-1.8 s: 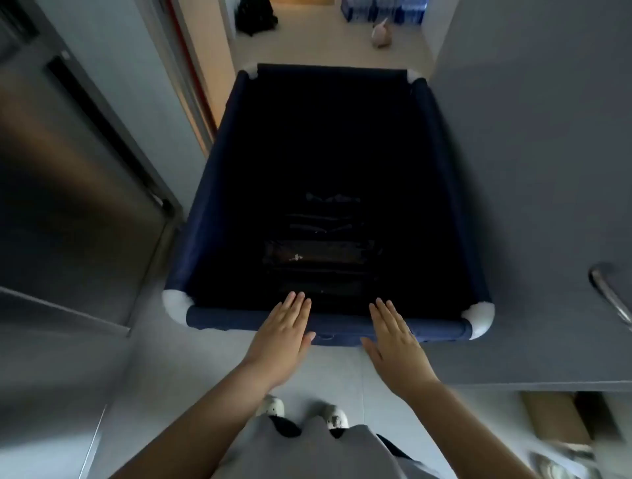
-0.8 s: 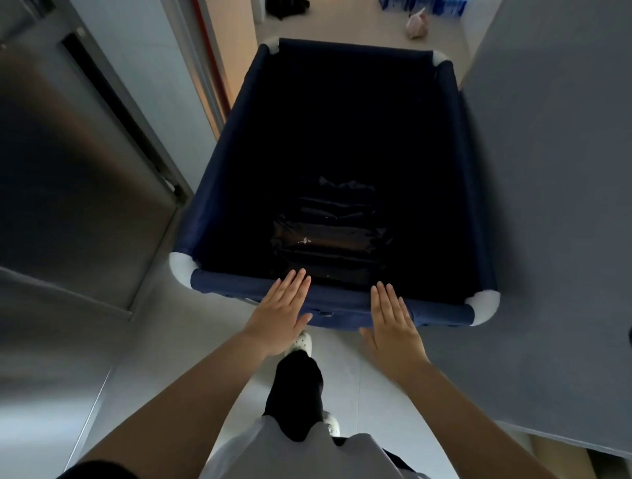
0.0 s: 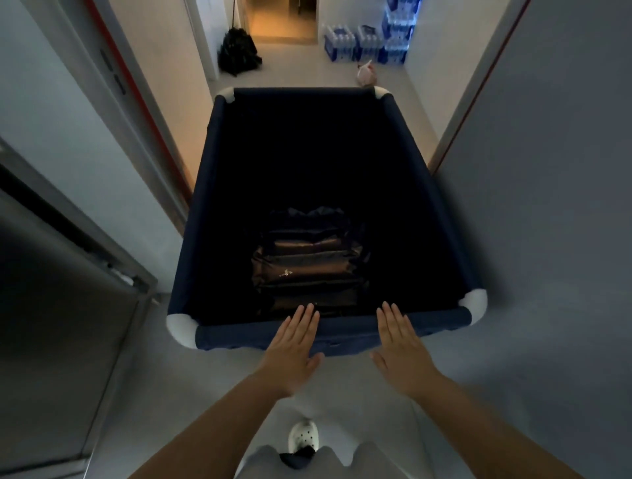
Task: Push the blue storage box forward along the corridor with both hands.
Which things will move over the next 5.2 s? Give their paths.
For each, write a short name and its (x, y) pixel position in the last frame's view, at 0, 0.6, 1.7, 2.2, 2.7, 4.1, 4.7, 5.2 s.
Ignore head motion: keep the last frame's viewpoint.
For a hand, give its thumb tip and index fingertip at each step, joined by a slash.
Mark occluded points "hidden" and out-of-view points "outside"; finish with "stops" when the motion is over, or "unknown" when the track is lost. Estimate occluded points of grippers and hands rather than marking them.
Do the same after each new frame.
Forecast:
large blue fabric storage cart: (316, 209) (312, 150) (324, 63) (332, 37) (344, 24) (349, 18) (333, 22) (313, 23)
left hand: (322, 348)/(315, 310) (308, 256)/(305, 227) (308, 131)/(310, 113) (316, 93)/(319, 79) (323, 71)/(326, 61) (344, 60)/(341, 56) (333, 70)/(337, 59) (303, 76)/(311, 66)
right hand: (369, 344)/(382, 306) (346, 259)/(360, 228) (347, 138)/(349, 115) (351, 97)/(352, 81) (363, 82)/(355, 63) (376, 68)/(369, 57) (377, 62)/(385, 58) (328, 71)/(339, 66)

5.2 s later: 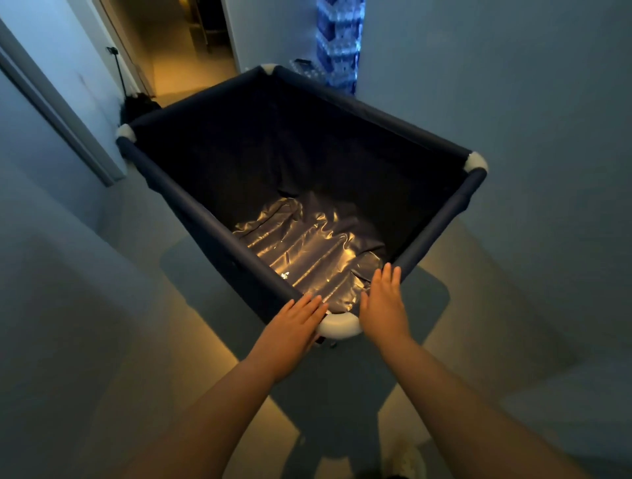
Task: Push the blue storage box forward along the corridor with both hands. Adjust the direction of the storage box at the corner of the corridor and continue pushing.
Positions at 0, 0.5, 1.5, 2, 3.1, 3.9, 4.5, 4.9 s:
large blue fabric storage cart: (301, 193) (291, 204) (330, 232) (339, 248) (289, 254) (364, 212) (392, 172) (406, 155)
left hand: (320, 327)/(328, 296) (356, 357)/(363, 323) (483, 380)/(496, 340) (482, 380)/(498, 345) (292, 377)/(306, 340) (294, 284)/(312, 265) (298, 198)/(312, 182) (319, 157)/(334, 145)
right hand: (364, 288)/(381, 265) (399, 310)/(406, 280) (504, 319)/(497, 287) (549, 331)/(554, 299) (328, 362)/(328, 341) (325, 296)/(332, 281) (328, 216)/(340, 209) (334, 183)/(346, 180)

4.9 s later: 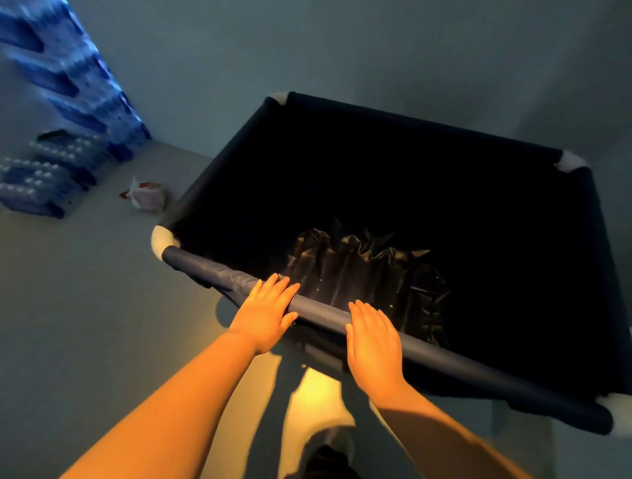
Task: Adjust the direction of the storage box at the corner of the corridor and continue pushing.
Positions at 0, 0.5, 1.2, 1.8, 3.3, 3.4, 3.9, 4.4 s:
large blue fabric storage cart: (405, 242) (356, 188) (326, 151) (351, 182) (474, 264) (459, 256) (381, 207) (313, 178)
left hand: (296, 308)/(296, 277) (263, 224)/(272, 202) (256, 180)/(262, 164) (271, 223)/(269, 208) (381, 328)/(354, 296) (367, 315)/(345, 287) (296, 257)/(298, 234) (234, 222)/(234, 203)
right hand: (349, 329)/(353, 309) (296, 243)/(308, 232) (319, 237)/(351, 238) (365, 291)/(396, 283) (515, 396)/(533, 372) (498, 386)/(518, 363) (409, 328)/(435, 314) (339, 293)/(350, 266)

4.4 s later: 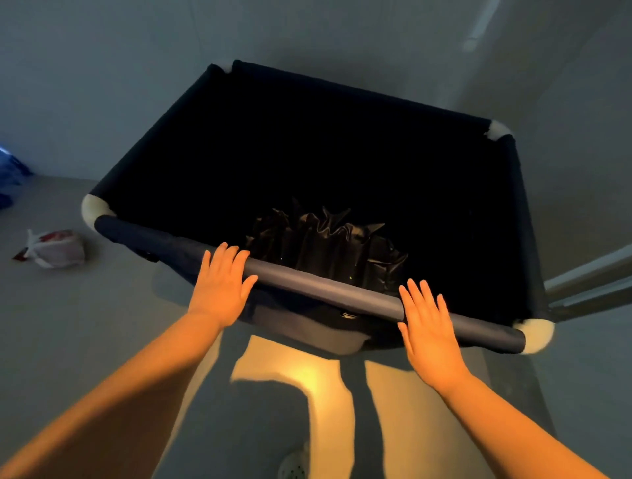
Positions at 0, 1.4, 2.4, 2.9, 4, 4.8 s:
large blue fabric storage cart: (336, 202) (373, 249) (483, 192) (474, 145) (478, 137) (496, 128)
left hand: (251, 276)/(242, 251) (381, 371)/(357, 352) (489, 282)/(470, 254) (435, 216)/(422, 193) (475, 210)/(444, 210) (484, 190)/(443, 191)
right hand: (402, 322)/(404, 289) (507, 306)/(496, 280) (590, 245)/(595, 230) (542, 227)/(559, 222) (570, 212)/(578, 204) (562, 200)/(570, 187)

